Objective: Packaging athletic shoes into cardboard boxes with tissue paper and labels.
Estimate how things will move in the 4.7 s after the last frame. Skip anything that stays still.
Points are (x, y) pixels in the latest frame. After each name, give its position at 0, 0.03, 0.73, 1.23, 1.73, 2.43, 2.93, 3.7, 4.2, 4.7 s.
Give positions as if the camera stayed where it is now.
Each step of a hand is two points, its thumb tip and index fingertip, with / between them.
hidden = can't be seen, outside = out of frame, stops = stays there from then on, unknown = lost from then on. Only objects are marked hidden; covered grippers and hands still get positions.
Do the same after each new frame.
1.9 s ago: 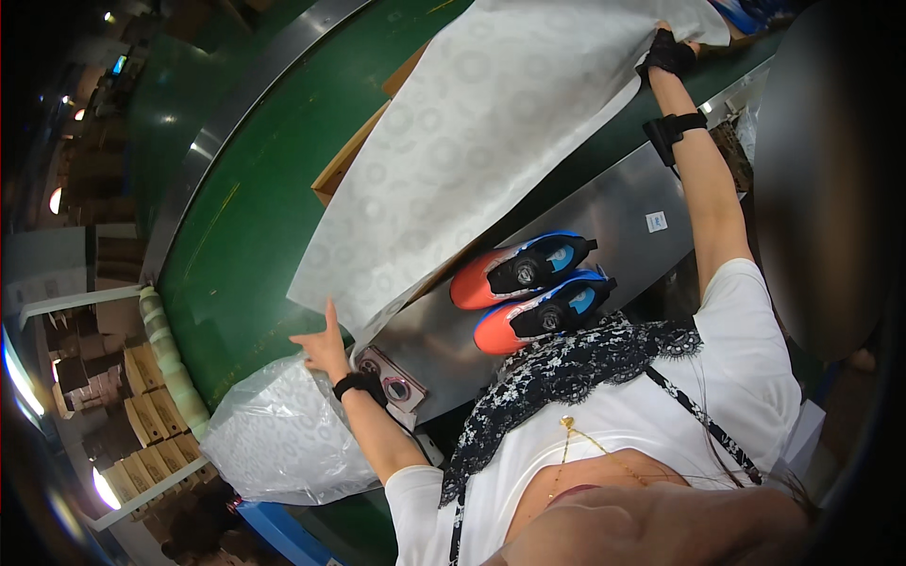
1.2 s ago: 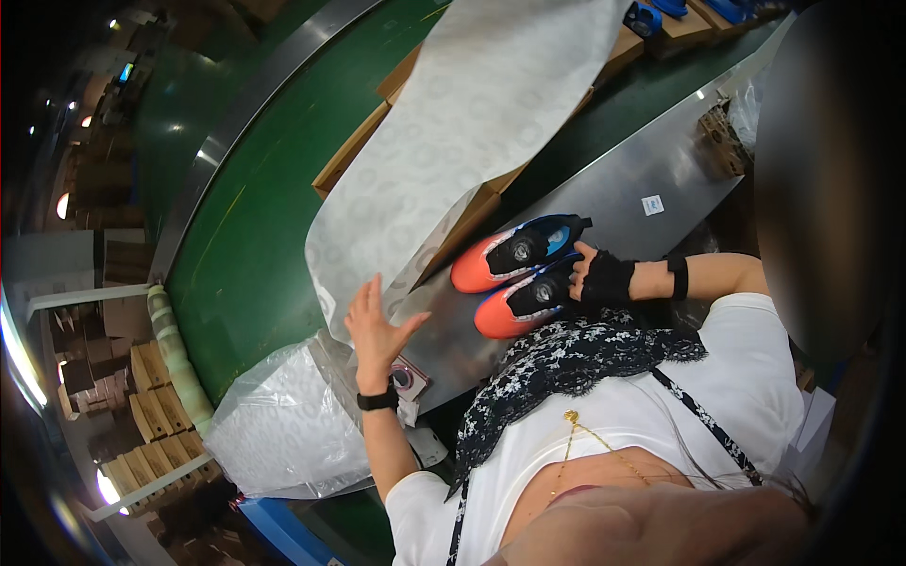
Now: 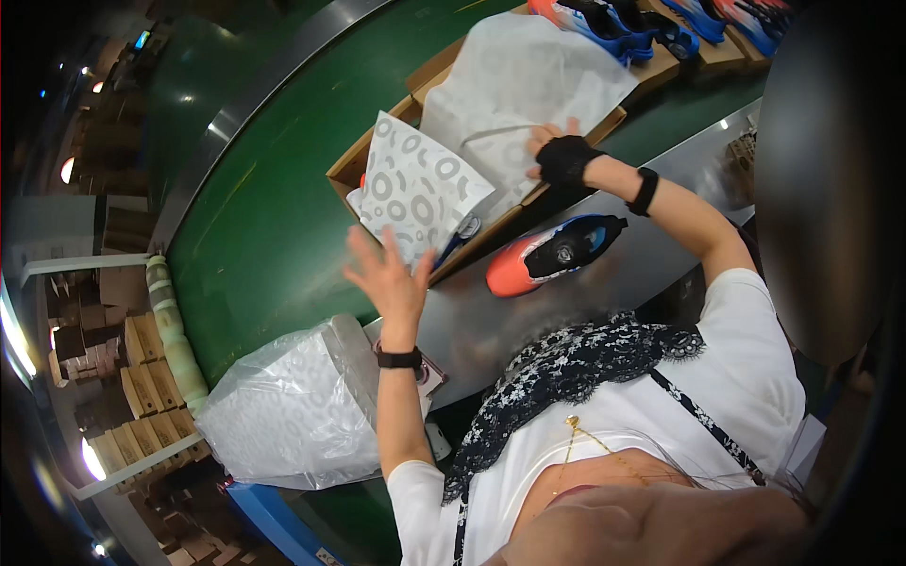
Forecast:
white patterned tissue sheet: (488, 134) (488, 133) (484, 129) (464, 153) (469, 157) (478, 145) (486, 141) (486, 141) hidden hidden
brown cardboard shoebox: (453, 163) (453, 163) (453, 163) (453, 163) (453, 163) (453, 163) (453, 163) (415, 179) (412, 195) (352, 210)
blue and orange sneaker: (555, 255) (555, 255) (534, 282) (499, 317) (487, 316) (334, 199) (369, 200) (429, 173) hidden hidden
left hand: (428, 254)/(393, 225) (438, 255)/(409, 224) (527, 303)/(493, 250) (495, 347)/(464, 315) (480, 348)/(448, 321) (309, 201)/(331, 189) (355, 204)/(373, 199) (360, 235)/(383, 232) (377, 241)/(391, 236) (289, 299)/(315, 264)
right hand: (532, 176)/(537, 155) (538, 175)/(542, 154) (544, 277)/(549, 264) (346, 200)/(349, 194) (325, 178)/(326, 171) (410, 269)/(392, 261) (480, 319)/(465, 306) (501, 195)/(501, 158) (484, 207)/(452, 204) (489, 128)/(478, 104)

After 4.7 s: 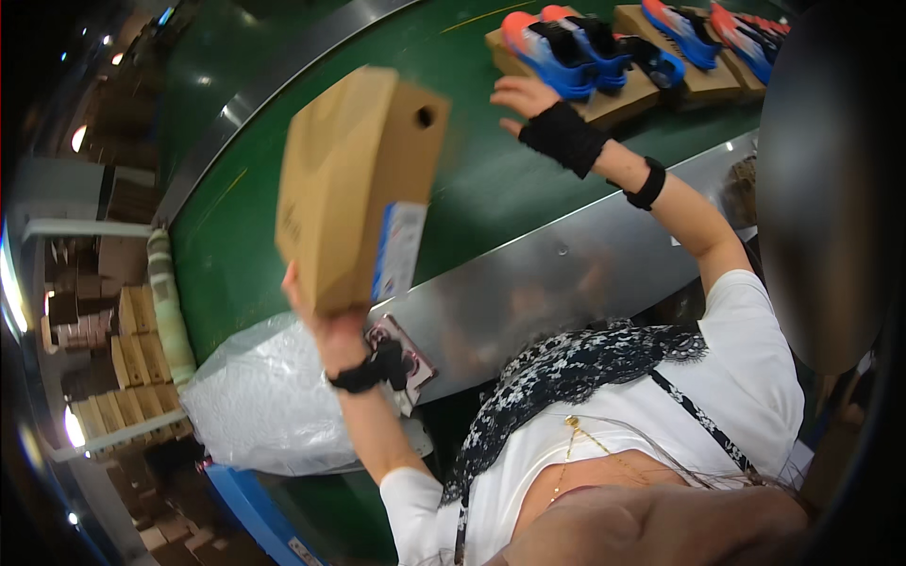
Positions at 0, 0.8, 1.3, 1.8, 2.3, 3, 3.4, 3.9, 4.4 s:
blue and orange sneaker: (545, 57) (538, 69) (523, 255) (506, 319) (526, 320) stops
blue and orange sneaker: (587, 47) (582, 64) (582, 213) (513, 257) (515, 276) stops
brown cardboard shoebox: (580, 85) (580, 85) (580, 85) (580, 85) (560, 71) (484, 125) (437, 138) (517, 135) (520, 130)
blue and orange sneaker: (651, 61) (651, 61) (651, 61) (651, 61) (651, 61) (651, 61) (622, 74) (678, 45) (735, 56)
small white desiccant packet: (680, 230) (680, 230) (680, 230) (680, 230) (680, 230) (680, 230) (680, 230) (680, 230) (662, 242)
left hand: (289, 268)/(318, 237) (306, 447)/(304, 434) (470, 193)/(459, 183) (482, 240)/(470, 224) (514, 237)/(499, 231) (371, 270)/(367, 267) (366, 276)/(361, 268) (393, 260)/(395, 252) (410, 245)/(407, 244)
right hand: (504, 123)/(495, 99) (542, 83)/(548, 58) (536, 238)/(520, 188) (540, 316)/(524, 292) (509, 136)/(507, 127) (587, 92)/(579, 90) (599, 108)/(607, 93) (689, 73)/(693, 79) (651, 251)/(656, 240)

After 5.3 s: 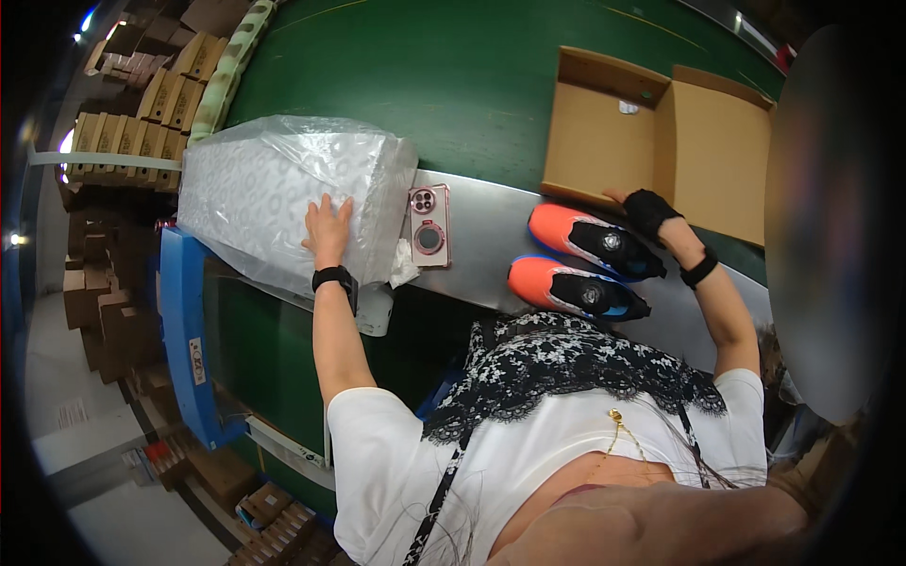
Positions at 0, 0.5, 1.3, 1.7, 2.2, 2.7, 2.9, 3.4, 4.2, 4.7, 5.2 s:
blue and orange sneaker: (578, 290) (578, 290) (578, 290) (578, 290) (558, 303) (610, 136) hidden hidden hidden hidden hidden
blue and orange sneaker: (595, 242) (595, 242) (595, 242) (595, 242) (595, 242) (595, 242) (595, 242) (595, 242) (593, 135) (580, 130) hidden
brown cardboard shoebox: (662, 141) (679, 155) (748, 207) (748, 207) (748, 207) (748, 207) (748, 207) (748, 207) (748, 207) (678, 132) (607, 126)
white patterned tissue sheet: hidden (265, 180) (672, 137) (704, 166) (671, 146) (701, 155) (720, 158) (722, 151) (722, 151) (722, 151) hidden
left hand: (344, 202)/(328, 198) (258, 176)/(254, 177) (590, 155)/(597, 116) (486, 139)/(444, 127) (503, 150)/(496, 149) (509, 103)/(505, 99) (609, 146)/(605, 135) (589, 203)/(579, 188) (581, 164)/(573, 146) (572, 134)/(568, 149) (508, 148)/(509, 159)
right hand: (624, 207)/(609, 192) (638, 218)/(626, 203) (794, 195)/(811, 208) (813, 235)/(844, 251) (593, 328)/(600, 328) (609, 174)/(616, 167) (579, 190)/(585, 180) (676, 257)/(681, 251) (667, 259)/(661, 234) (646, 210)/(642, 210) (611, 194)/(600, 166)

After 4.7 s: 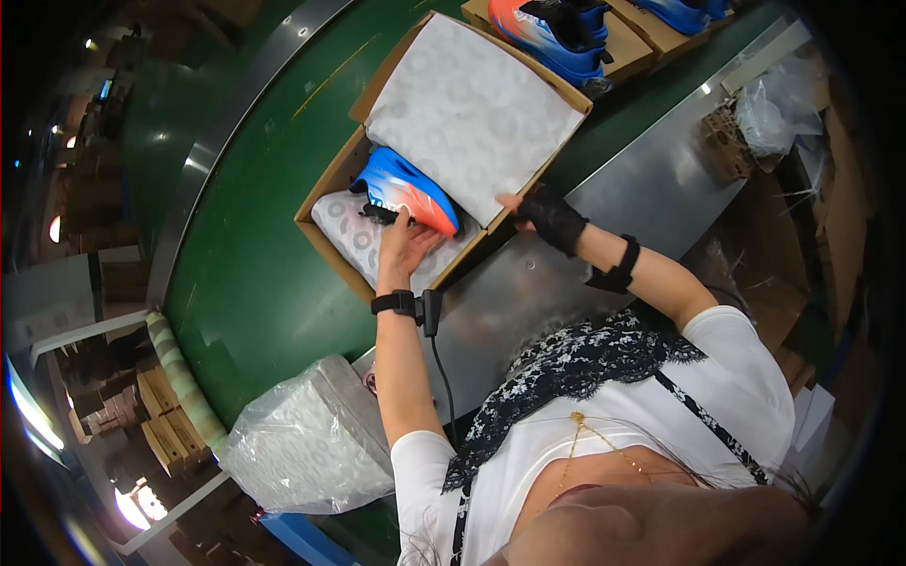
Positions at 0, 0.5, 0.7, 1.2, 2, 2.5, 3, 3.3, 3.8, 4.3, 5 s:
brown cardboard shoebox: (432, 163) (392, 215) (404, 212) (392, 229) hidden hidden hidden hidden hidden hidden hidden
blue and orange sneaker: (545, 40) (545, 40) (545, 40) (545, 40) (504, 25) (514, 97) (527, 295) (514, 300) (553, 302) stops
blue and orange sneaker: (580, 17) (580, 17) (580, 17) (580, 17) (531, 3) (553, 57) (528, 225) (519, 232) (533, 258) (526, 250) (526, 250)
brown cardboard shoebox: (602, 57) (602, 57) (602, 57) (602, 57) (602, 57) (602, 57) (602, 57) (602, 57) (534, 61) (513, 101) (490, 120)
left hand: (401, 208)/(416, 213) (371, 272)/(386, 267) (382, 270)/(395, 265) (333, 273)/(369, 242) (352, 487)/(349, 474) (337, 415)/(327, 406) (470, 233)/(472, 228) (472, 242)/(460, 229) (529, 262)/(517, 244) (506, 203)/(473, 172) (374, 253)/(364, 248)
right hand: (500, 210)/(505, 202) (470, 219)/(440, 211) (481, 217)/(453, 209) (438, 152)/(396, 142) (524, 49)/(518, 29) (540, 102)/(537, 65) (559, 292)/(546, 260) (554, 308)/(545, 293) (472, 157)/(472, 147) (488, 179)/(475, 151) (745, 121)/(756, 131)

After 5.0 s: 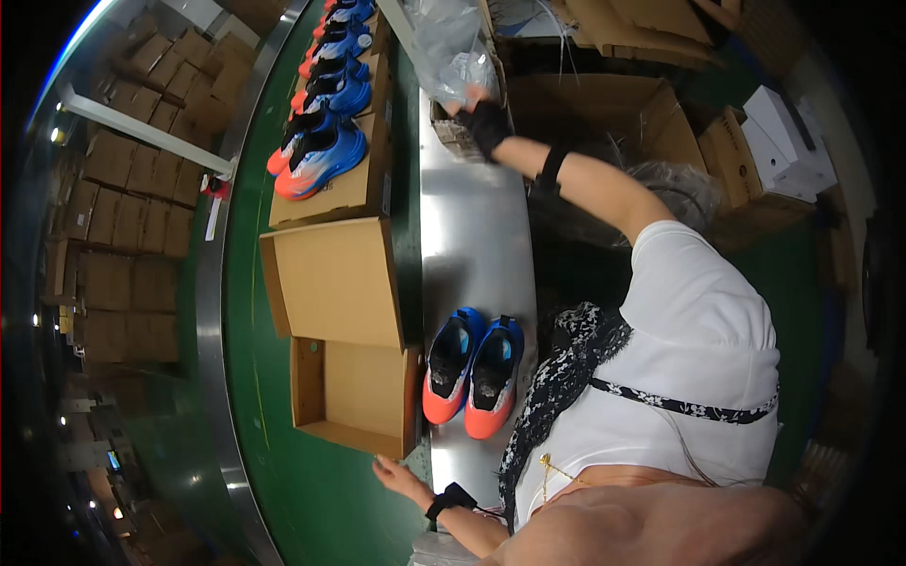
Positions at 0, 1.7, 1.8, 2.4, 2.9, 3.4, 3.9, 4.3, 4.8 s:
clear plastic bag of desiccant packets: (456, 59) (430, 69) (439, 74) (453, 24) (467, 84) (453, 95) (444, 56) (435, 19) (435, 19)
bunch of white desiccant packets: hidden hidden hidden hidden hidden hidden (432, 32) outside (468, 122)
left hand: (379, 457)/(374, 459) (469, 149)/(425, 149) (470, 149)/(425, 150) (498, 141)/(469, 138) (495, 127)/(484, 123) (501, 123)/(495, 128) (489, 106)/(483, 110) (427, 105)/(431, 109) (446, 156)/(446, 159)
right hand: (449, 106)/(465, 94) (451, 74)/(442, 71) (456, 80)/(446, 74) (456, 26)/(449, 23) (457, 114)/(456, 120) (441, 129)/(438, 130) (427, 53)/(423, 51) (447, 11)/(438, 15) (469, 165)/(457, 159)

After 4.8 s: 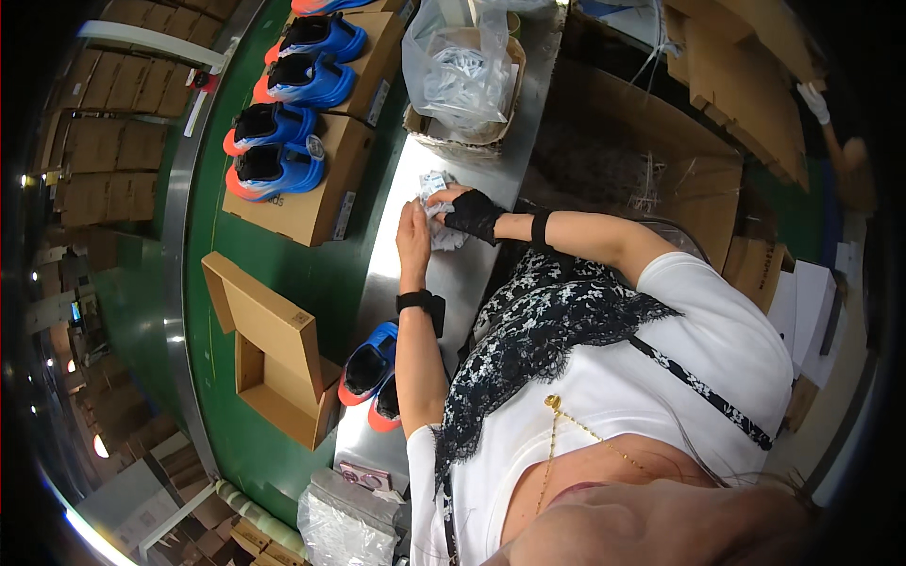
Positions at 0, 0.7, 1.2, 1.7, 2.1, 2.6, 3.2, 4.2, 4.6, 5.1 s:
blue and orange sneaker: (386, 400) (386, 400) (386, 400) (386, 400) (386, 400) (386, 400) (386, 400) (386, 400) (422, 302) (252, 341)
brown cardboard shoebox: (272, 350) (272, 350) (272, 350) (272, 350) (272, 350) (277, 295) (326, 264) stops
bunch of white desiccant packets: (443, 209) (440, 192) (433, 182) stops
small white desiccant packet: hidden hidden (499, 200) (429, 215) (310, 340) (368, 286) (368, 286) (368, 286) (368, 286) hidden
white patterned tissue sheet: hidden hidden hidden hidden hidden hidden (284, 517) (281, 235) (294, 203) (311, 224)
left hand: (416, 207)/(418, 199) (433, 227)/(418, 221) (426, 222)/(411, 219) (386, 314)/(378, 303) (330, 486)/(326, 479) (356, 492)/(349, 501) (281, 538)/(282, 533) (303, 378)/(321, 382) (300, 364)/(307, 355) (331, 415)/(334, 409)
right hand: (439, 221)/(431, 205) (458, 200)/(456, 190) (492, 174)/(490, 175) (401, 224)/(401, 224) (285, 398)/(269, 394) (336, 348)/(332, 345) (358, 382)/(323, 379) (360, 28)/(368, 18) (523, 241)/(526, 227) (293, 297)/(312, 295)

